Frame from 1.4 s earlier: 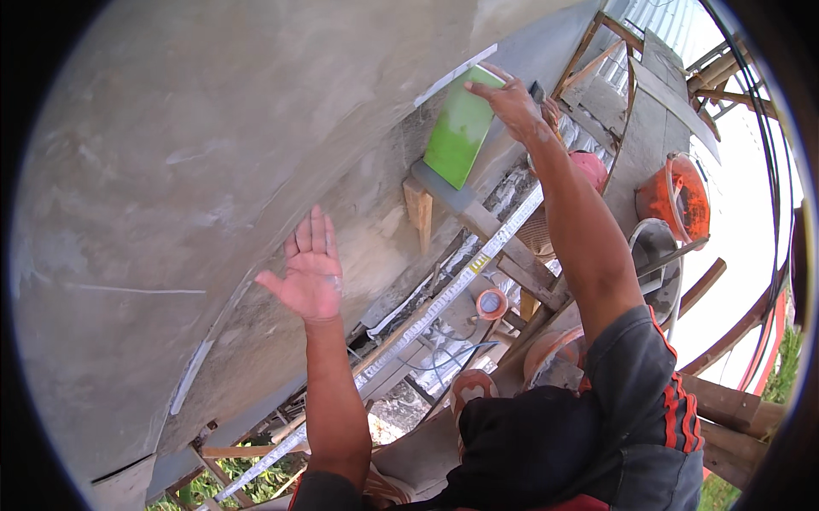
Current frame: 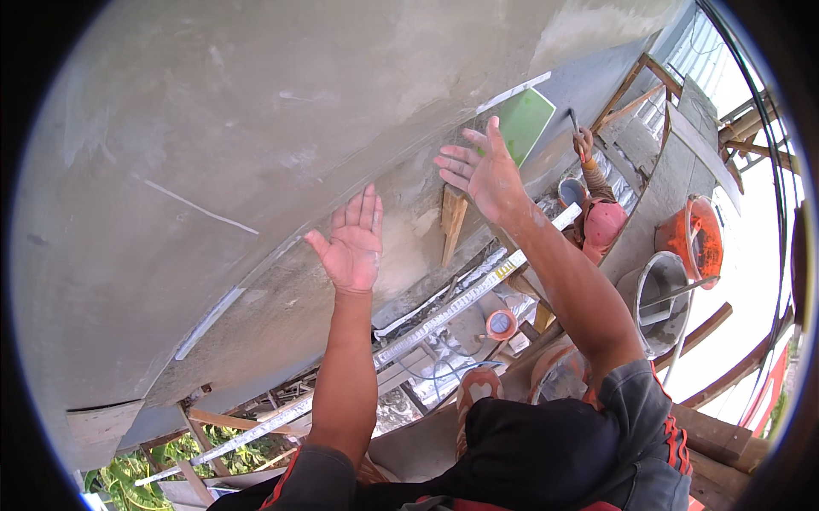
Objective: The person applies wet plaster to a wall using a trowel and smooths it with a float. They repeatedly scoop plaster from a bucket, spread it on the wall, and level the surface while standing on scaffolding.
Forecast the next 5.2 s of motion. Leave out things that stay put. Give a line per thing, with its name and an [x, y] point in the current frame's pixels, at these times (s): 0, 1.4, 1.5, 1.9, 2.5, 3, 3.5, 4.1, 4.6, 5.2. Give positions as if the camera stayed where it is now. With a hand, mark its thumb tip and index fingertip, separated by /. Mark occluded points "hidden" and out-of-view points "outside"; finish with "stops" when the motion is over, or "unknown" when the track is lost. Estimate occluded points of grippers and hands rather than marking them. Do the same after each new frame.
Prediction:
steel trowel with wooden handle: hidden hidden hidden hidden hidden hidden [587, 431] [582, 401] [586, 388] [586, 381]
left hand: [299, 236]/[343, 194] [194, 330]/[209, 308] [194, 330]/[208, 307] [194, 329]/[206, 306] [193, 329]/[204, 306] [193, 321]/[203, 304] [178, 321]/[184, 302] [174, 313]/[182, 294] [176, 315]/[185, 297] [178, 320]/[188, 301]
right hand: [496, 119]/[463, 135] [480, 106]/[450, 130] unknown

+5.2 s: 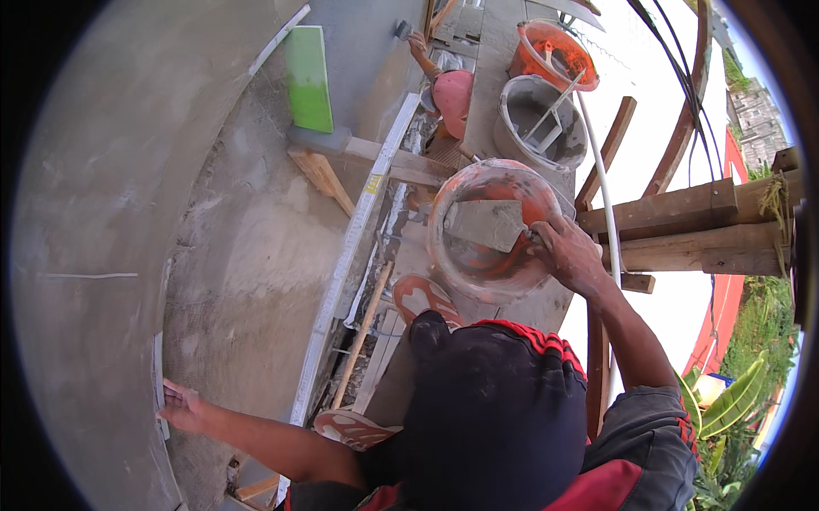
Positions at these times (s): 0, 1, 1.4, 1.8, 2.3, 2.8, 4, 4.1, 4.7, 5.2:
steel trowel with wooden handle: [502, 227] [264, 259] [208, 339] [234, 329] [234, 338] [234, 355] [238, 372] [238, 373] [196, 387] [205, 371]
left hand: [156, 411]/[154, 391] [163, 403]/[167, 389] [167, 409]/[169, 391] [168, 416]/[171, 407] [172, 460]/[180, 416] [159, 461]/[183, 420] [160, 461]/[171, 417] stops
right hand: [537, 254]/[542, 233] [362, 238]/[322, 197] [266, 330]/[248, 303] [276, 340]/[268, 318] [263, 353]/[253, 332] [256, 373]/[247, 353] [261, 384]/[258, 375] [260, 384]/[258, 375] [221, 400]/[225, 393] [233, 383]/[239, 376]

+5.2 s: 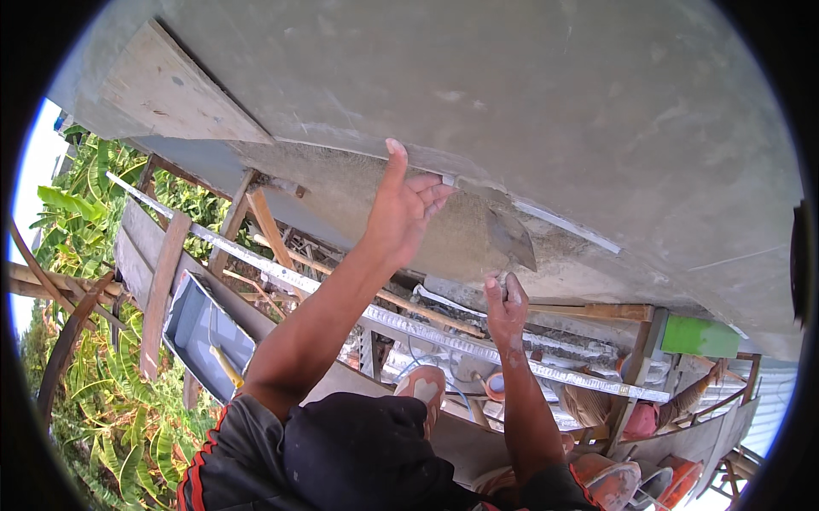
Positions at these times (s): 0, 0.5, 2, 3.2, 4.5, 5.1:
steel trowel with wooden handle: [508, 245] [555, 246] [536, 227] [505, 230] [611, 276] [554, 275]
left hand: [384, 142]/[447, 178] [384, 143]/[448, 178] [380, 142]/[439, 177] [373, 144]/[432, 178] [373, 144]/[430, 178] [368, 144]/[409, 179]
right hand: [487, 278]/[488, 280] [513, 274]/[510, 275] [523, 270]/[520, 273] [485, 266]/[494, 265] [567, 290]/[559, 291] [525, 297]/[518, 303]

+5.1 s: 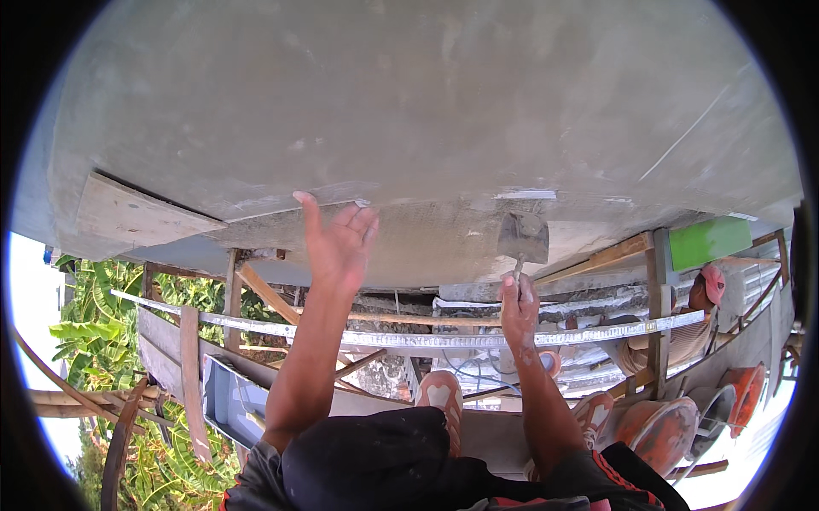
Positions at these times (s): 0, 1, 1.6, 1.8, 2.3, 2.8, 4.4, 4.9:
steel trowel with wooden handle: [523, 244] [527, 279] [674, 452] [657, 440] [651, 428] [653, 427] [507, 228] [516, 216]
left hand: [294, 199]/[354, 210] [295, 187]/[345, 201] [300, 178]/[330, 190] [297, 179]/[328, 186] [290, 176]/[328, 184] [289, 173]/[324, 180] [296, 201]/[352, 209] [295, 198]/[347, 208]
right hand: [500, 276]/[499, 284] [530, 314]/[537, 317] [680, 478]/[688, 471] [668, 467]/[673, 459] [655, 454]/[660, 447] [649, 453]/[656, 446] [506, 262]/[504, 273] [520, 255]/[525, 256]

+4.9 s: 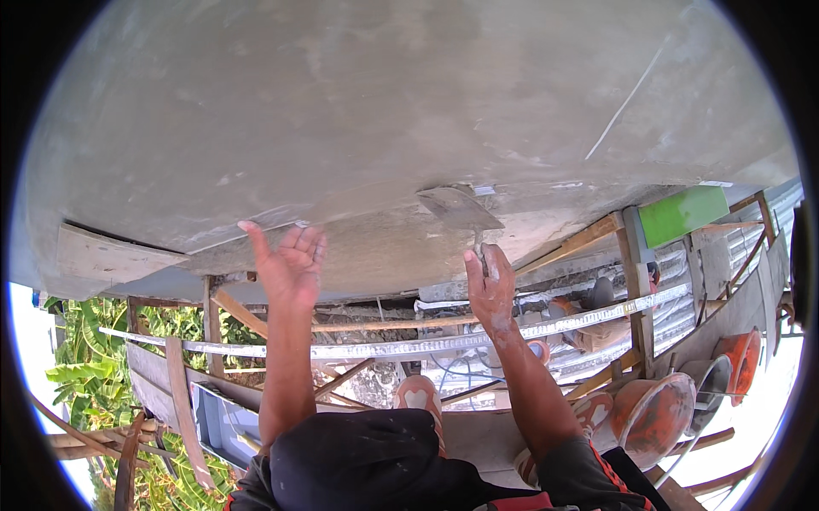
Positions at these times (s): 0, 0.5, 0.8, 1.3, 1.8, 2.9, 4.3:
steel trowel with wooden handle: [465, 213] [510, 207] [459, 232] [565, 219] [504, 238] [363, 234] [502, 214]
right hand: [472, 254]/[479, 253] [516, 245]/[511, 253] [468, 264]/[475, 264] [539, 251]/[528, 253] [486, 271]/[487, 276] [380, 268]/[397, 263] [512, 251]/[521, 253]

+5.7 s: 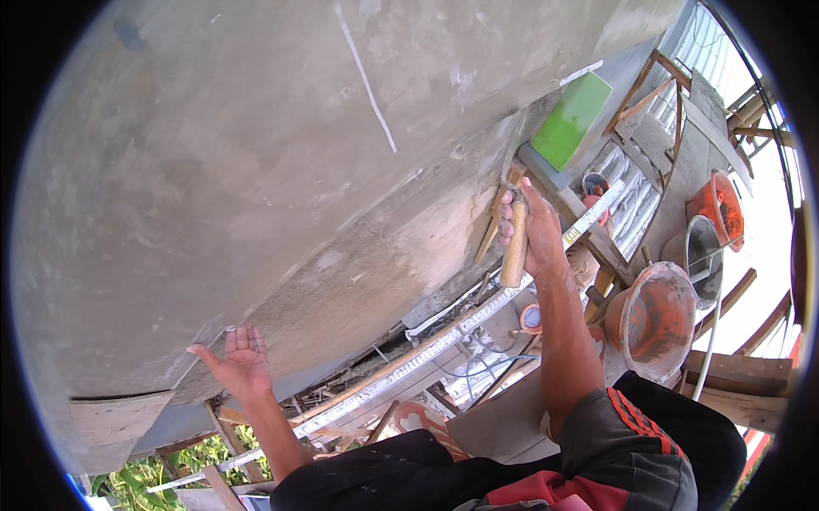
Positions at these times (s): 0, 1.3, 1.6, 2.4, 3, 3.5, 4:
steel trowel with wooden handle: [516, 192] [454, 207] [402, 258] [430, 209] [445, 177] [410, 200] [417, 188]
right hand: [525, 181]/[507, 202] [467, 209]/[451, 238] [401, 276]/[392, 307] [442, 234]/[446, 240] [461, 211]/[469, 208] [435, 228]/[443, 225] [438, 223]/[441, 226]

